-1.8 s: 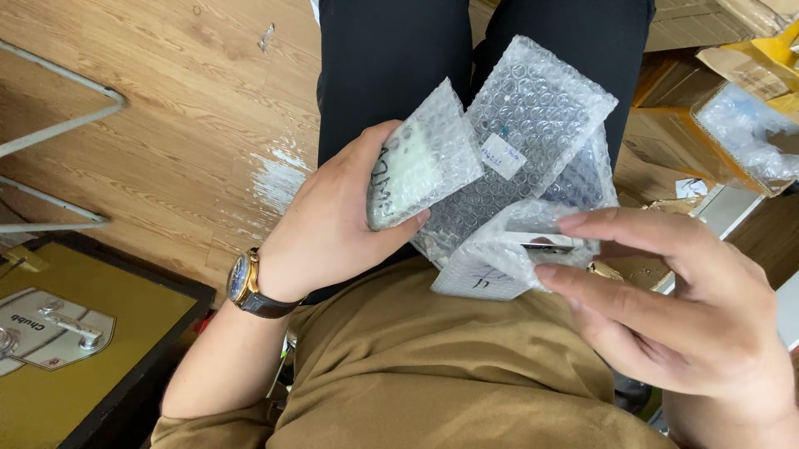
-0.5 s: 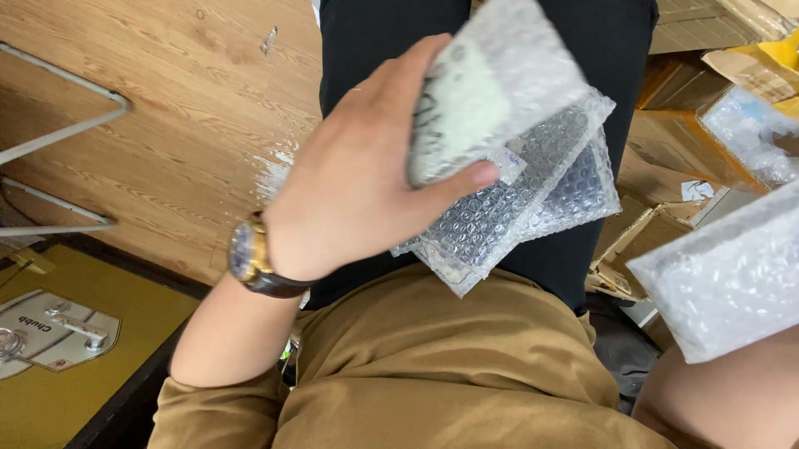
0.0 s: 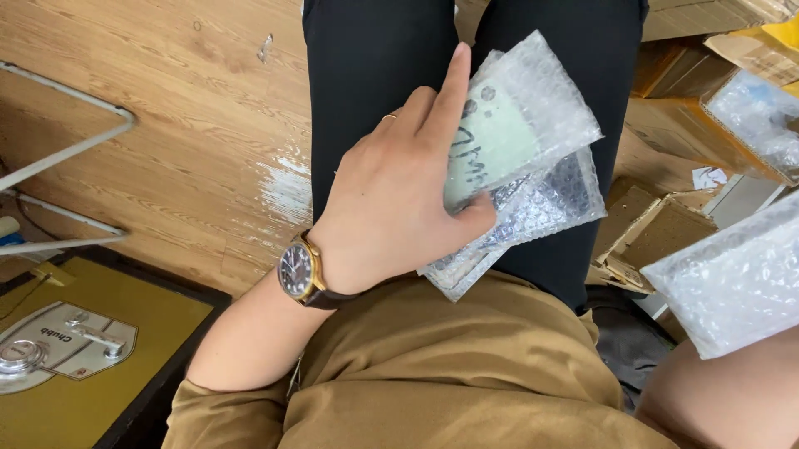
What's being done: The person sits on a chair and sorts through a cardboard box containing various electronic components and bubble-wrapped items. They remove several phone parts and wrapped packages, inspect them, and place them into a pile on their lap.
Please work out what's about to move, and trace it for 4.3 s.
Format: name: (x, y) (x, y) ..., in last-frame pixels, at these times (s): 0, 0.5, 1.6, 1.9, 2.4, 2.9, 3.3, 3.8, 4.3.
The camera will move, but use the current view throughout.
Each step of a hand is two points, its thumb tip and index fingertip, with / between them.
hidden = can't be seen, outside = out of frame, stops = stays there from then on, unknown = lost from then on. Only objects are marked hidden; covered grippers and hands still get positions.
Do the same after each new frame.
bubble-wrapped mint green phone back: (514, 121) (270, 78) (451, 178) (464, 198) hidden hidden hidden hidden hidden
stack of bubble-wrapped phone parts: (531, 206) (531, 206) (483, 223) (496, 230) (692, 217) (588, 206) (506, 178) (532, 162) (531, 162)
bubble-wrapped silver phone housing: hidden (698, 216) hidden hidden hidden hidden hidden outside outside
left hand: (487, 198)/(465, 53) (338, 151)/(354, 44) (477, 205)/(477, 102) (498, 223)/(496, 133) (610, 328)/(692, 87) (497, 141)/(528, 107) (509, 248)/(516, 122) (527, 205)/(516, 119) (530, 200)/(520, 125)

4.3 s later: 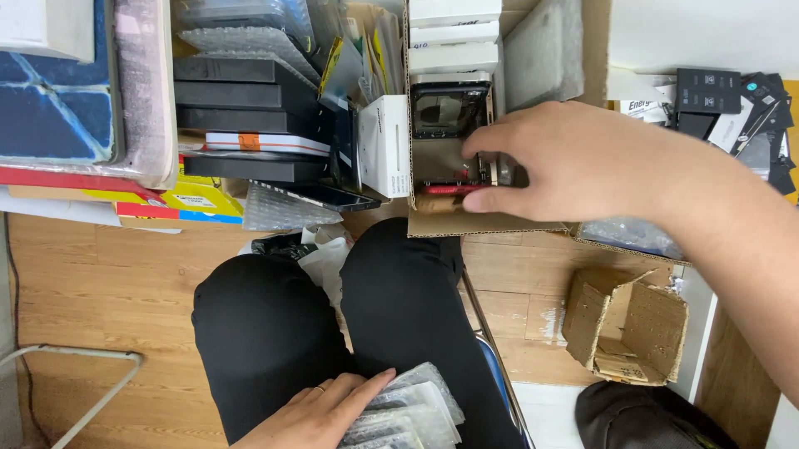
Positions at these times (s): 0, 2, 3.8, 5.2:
stack of bubble-wrapped phone parts: (402, 414) (412, 442) outside outside
black phone housing with metal plate: (449, 110) (449, 110) (685, 144) hidden
red phone housing: (452, 190) (501, 210) stops
left hand: outside/(395, 368) outside/(403, 372) outside/(358, 375) (211, 309)/(337, 266)
right hand: (468, 201)/(470, 156) outside (789, 183)/(744, 197) (487, 210)/(480, 191)

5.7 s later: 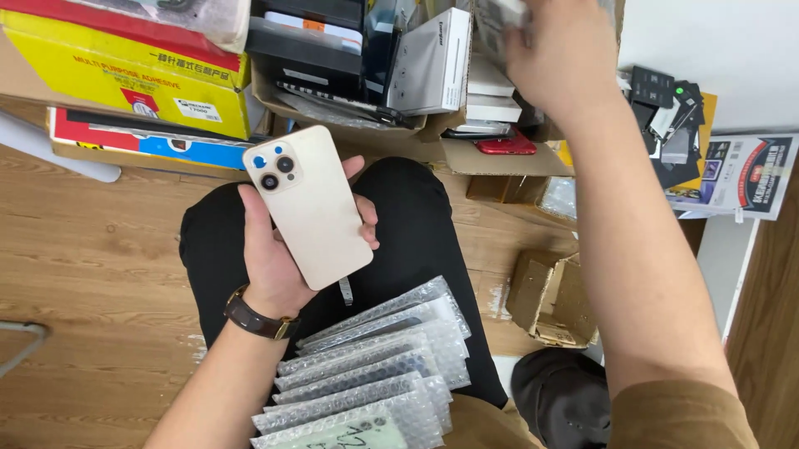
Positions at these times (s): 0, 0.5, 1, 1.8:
gold iPhone housing: (308, 207) (309, 205) (331, 226) (315, 216)
white box with blue handwriting: (502, 25) (586, 63) (366, 218) (349, 213)
left hand: (239, 190)/(359, 163) (241, 185)/(357, 160) (307, 197)/(398, 201) (291, 202)/(385, 196)
right hand: (519, 29)/(522, 16) (638, 56)/(649, 21) (386, 197)/(375, 156) (363, 193)/(355, 150)

